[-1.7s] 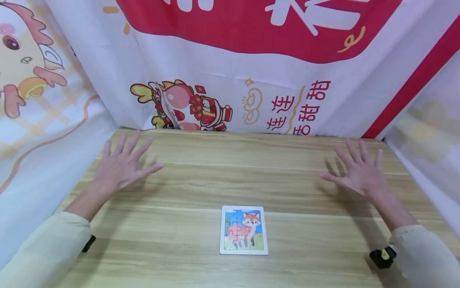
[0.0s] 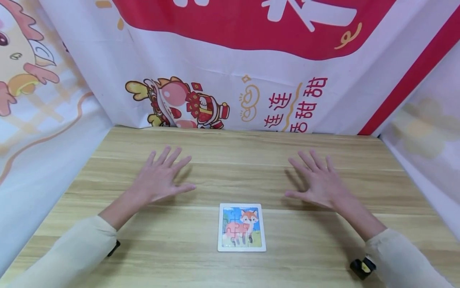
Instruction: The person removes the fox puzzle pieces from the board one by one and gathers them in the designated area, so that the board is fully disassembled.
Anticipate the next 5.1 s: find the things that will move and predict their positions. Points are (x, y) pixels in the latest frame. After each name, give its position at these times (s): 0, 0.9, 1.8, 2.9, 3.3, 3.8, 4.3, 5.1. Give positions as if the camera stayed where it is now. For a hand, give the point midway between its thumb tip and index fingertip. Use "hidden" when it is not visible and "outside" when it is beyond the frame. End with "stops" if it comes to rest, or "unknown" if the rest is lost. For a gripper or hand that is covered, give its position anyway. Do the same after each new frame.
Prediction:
right hand: (285, 175) (270, 189) (259, 212) (249, 227) (249, 224) stops

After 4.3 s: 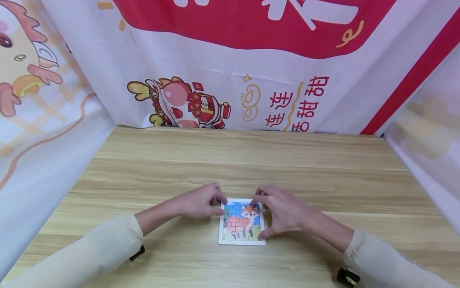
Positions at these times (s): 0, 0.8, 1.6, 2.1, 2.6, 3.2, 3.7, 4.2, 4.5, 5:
right hand: (250, 221) (250, 221) (250, 221) (250, 221) (249, 221) (241, 223) stops

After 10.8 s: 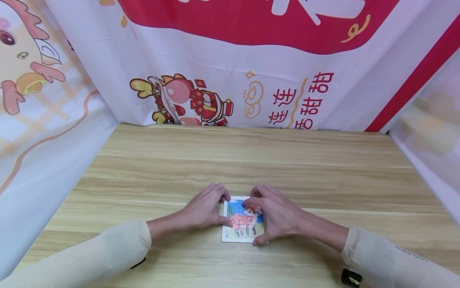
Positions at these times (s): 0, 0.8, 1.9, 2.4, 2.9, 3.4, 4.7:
blue and green corner puzzle piece: (234, 206) (234, 206) (234, 206) (234, 206) (234, 206) (233, 205) (229, 175)
left hand: (228, 212) (228, 212) (228, 209) (228, 209) (228, 209) (228, 209) (225, 170)

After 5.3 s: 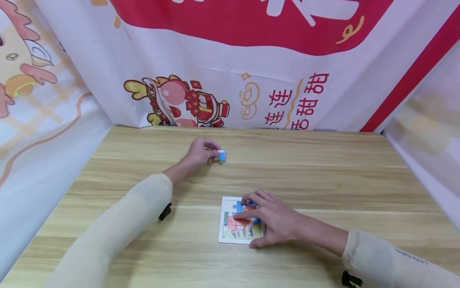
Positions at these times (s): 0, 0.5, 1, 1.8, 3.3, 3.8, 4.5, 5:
left hand: (217, 151) (217, 146) (219, 147) (224, 159) (232, 207) stops
right hand: (237, 231) (237, 230) (237, 231) (238, 232) (248, 234) stops

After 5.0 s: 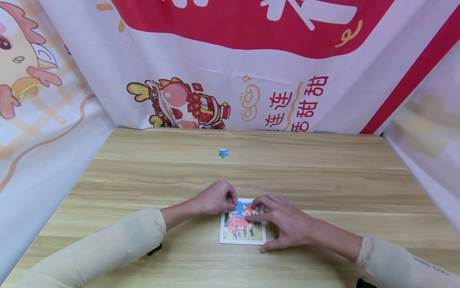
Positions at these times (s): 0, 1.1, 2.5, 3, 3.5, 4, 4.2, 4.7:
blue puzzle piece with orange fox ear: (242, 208) (243, 208) (241, 184) (242, 175) (242, 165) (241, 158) (241, 155) (240, 152)
left hand: (233, 207) (233, 205) (234, 180) (235, 172) (235, 163) (234, 156) (234, 153) (235, 151)

